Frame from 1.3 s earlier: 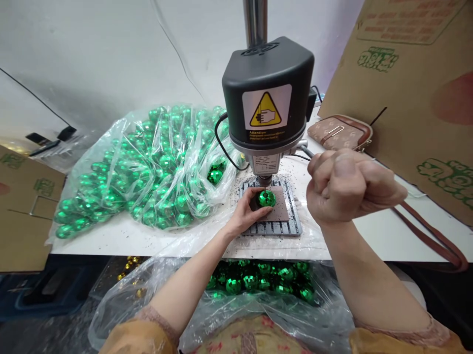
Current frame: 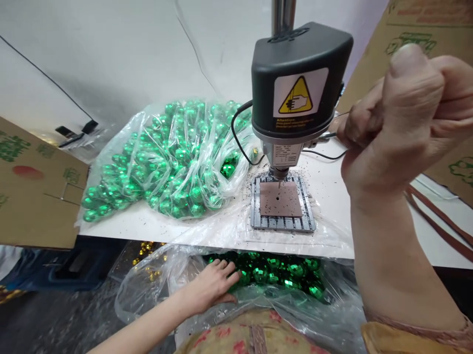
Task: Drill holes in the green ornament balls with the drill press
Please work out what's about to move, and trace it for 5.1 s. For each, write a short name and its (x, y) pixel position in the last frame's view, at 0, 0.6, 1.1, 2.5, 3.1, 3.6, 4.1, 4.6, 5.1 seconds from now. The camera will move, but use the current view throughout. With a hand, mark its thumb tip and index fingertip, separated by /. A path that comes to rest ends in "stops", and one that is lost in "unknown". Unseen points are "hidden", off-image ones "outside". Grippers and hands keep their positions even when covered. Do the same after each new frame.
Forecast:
green faceted ornament ball: (229, 167) (231, 163) (260, 184) (282, 189) (281, 190) (281, 190) (280, 193) (230, 279) hidden
drill press lever with red knob: (336, 134) (337, 131) (342, 131) (345, 131) (337, 144) (337, 147) (345, 133) (339, 138) (337, 134)
left hand: (238, 292)/(241, 279) (233, 172)/(237, 166) (256, 180)/(255, 172) (284, 202)/(276, 185) (284, 202)/(276, 185) (285, 202)/(276, 185) (284, 199)/(274, 184) (227, 283)/(237, 272) (232, 184)/(242, 179)
right hand: (399, 55)/(385, 123) (391, 62)/(374, 134) (398, 66)/(379, 133) (392, 87)/(380, 152) (366, 147)/(375, 182) (353, 159)/(375, 189) (378, 90)/(368, 150) (399, 57)/(388, 124) (393, 71)/(379, 136)

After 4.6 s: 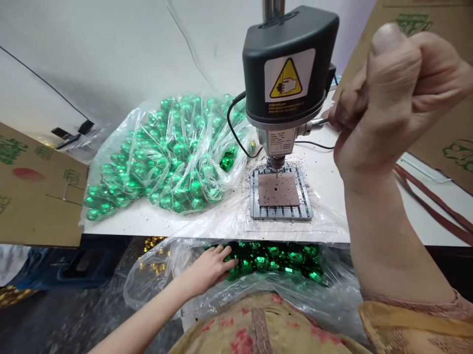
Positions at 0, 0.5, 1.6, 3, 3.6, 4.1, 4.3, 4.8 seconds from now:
green faceted ornament ball: (228, 161) (228, 161) (272, 179) (277, 183) (277, 183) (236, 262) hidden hidden
drill press lever with red knob: (329, 120) (327, 116) (339, 112) (327, 132) (329, 132) (328, 119) (325, 119) (324, 116)
left hand: (229, 271)/(239, 261) (230, 177)/(240, 172) (276, 185)/(270, 172) (283, 192)/(275, 175) (283, 192)/(275, 175) (240, 267)/(241, 251) (226, 266)/(231, 252) (230, 163)/(238, 155)
right hand: (382, 35)/(373, 103) (377, 49)/(366, 115) (384, 43)/(365, 119) (341, 143)/(365, 171) (345, 130)/(355, 167) (375, 50)/(373, 113) (376, 58)/(366, 118) (369, 63)/(360, 125)

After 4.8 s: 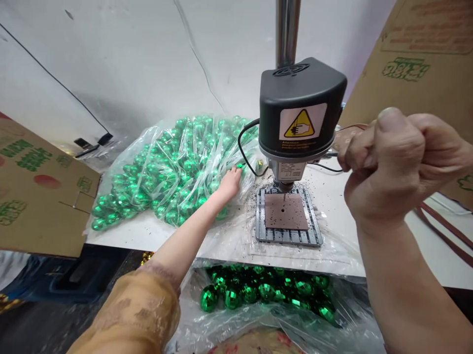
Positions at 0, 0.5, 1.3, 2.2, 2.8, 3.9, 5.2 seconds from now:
green faceted ornament ball: hidden hidden (261, 198) (282, 203) (285, 205) (285, 204) hidden
drill press lever with red knob: (337, 153) (341, 151) (347, 151) (350, 153) (343, 160) (343, 157) (339, 151)
left hand: (238, 180)/(245, 173) (240, 175)/(245, 167) (259, 190)/(261, 189) (290, 212)/(283, 195) stops
right hand: (379, 115)/(373, 165) (380, 119)/(374, 169) (383, 119)/(382, 170) (388, 122)/(382, 171) (374, 151)/(376, 192) (369, 143)/(370, 187) (383, 109)/(372, 161)

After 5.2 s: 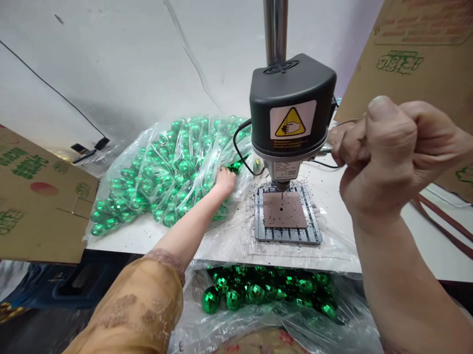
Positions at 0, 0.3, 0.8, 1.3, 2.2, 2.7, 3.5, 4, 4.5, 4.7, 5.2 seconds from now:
green faceted ornament ball: hidden (232, 167) (254, 196) (277, 196) (283, 200) (285, 203) (284, 202) (281, 201) (225, 299) (224, 301) (218, 306)
drill press lever with red knob: (332, 149) (333, 150) (334, 148) (340, 149) (339, 149) (336, 153) (332, 162) (334, 147) stops
right hand: (373, 105)/(365, 158) (370, 107)/(363, 159) (376, 105)/(364, 159) (377, 108)/(376, 157) (377, 111)/(381, 160) (365, 130)/(381, 177) (348, 174)/(366, 203) (367, 94)/(376, 148) (372, 93)/(372, 147) (378, 95)/(376, 148) (370, 100)/(370, 155)

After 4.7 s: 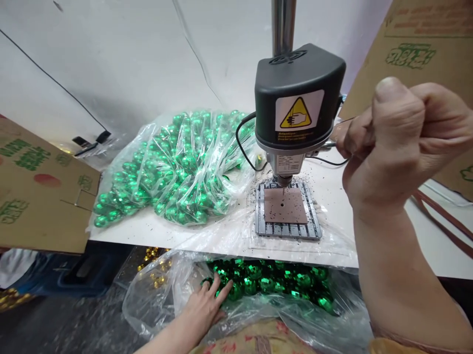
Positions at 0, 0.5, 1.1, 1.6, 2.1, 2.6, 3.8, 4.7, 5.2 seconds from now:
green faceted ornament ball: hidden hidden (236, 159) (254, 191) (274, 194) (282, 198) (283, 200) (261, 266) (257, 295)
drill press lever with red knob: (336, 144) (336, 142) (338, 141) (340, 144) (344, 145) (344, 144) (337, 156) (342, 143) (340, 133)
left hand: (215, 308)/(230, 285) (235, 171)/(244, 163) (237, 158)/(239, 152) (255, 185)/(255, 184) (277, 195)/(274, 184) (288, 205)/(280, 189) (289, 207)/(281, 190) (262, 279)/(270, 266) (258, 321)/(272, 305)
right hand: (386, 85)/(381, 141) (378, 91)/(375, 149) (379, 91)/(374, 149) (384, 92)/(382, 148) (383, 95)/(378, 153) (386, 96)/(371, 150) (356, 162)/(369, 197) (378, 63)/(383, 123) (369, 26)/(378, 79)

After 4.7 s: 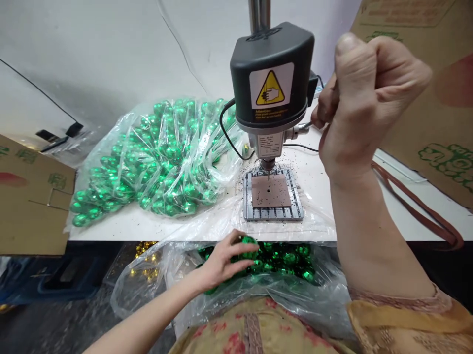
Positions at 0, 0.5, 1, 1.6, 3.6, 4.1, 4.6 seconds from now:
green faceted ornament ball: (248, 248) (247, 276) (248, 300) (242, 313) hidden hidden hidden
drill press lever with red knob: (314, 122) (314, 114) (315, 109) (331, 83) (331, 83) hidden hidden
clear plastic bag of green balls: (157, 160) (157, 160) (157, 160) (157, 160) hidden (180, 173) hidden
left hand: (250, 260)/(257, 248) (249, 299)/(261, 284) (257, 327)/(254, 321) (198, 330)/(210, 297) unknown
right hand: (341, 39)/(346, 100) (335, 2)/(344, 58) (338, 2)/(335, 46) (281, 281)/(276, 267) (197, 235)/(190, 228) (202, 240)/(198, 239) (194, 237)/(190, 235)

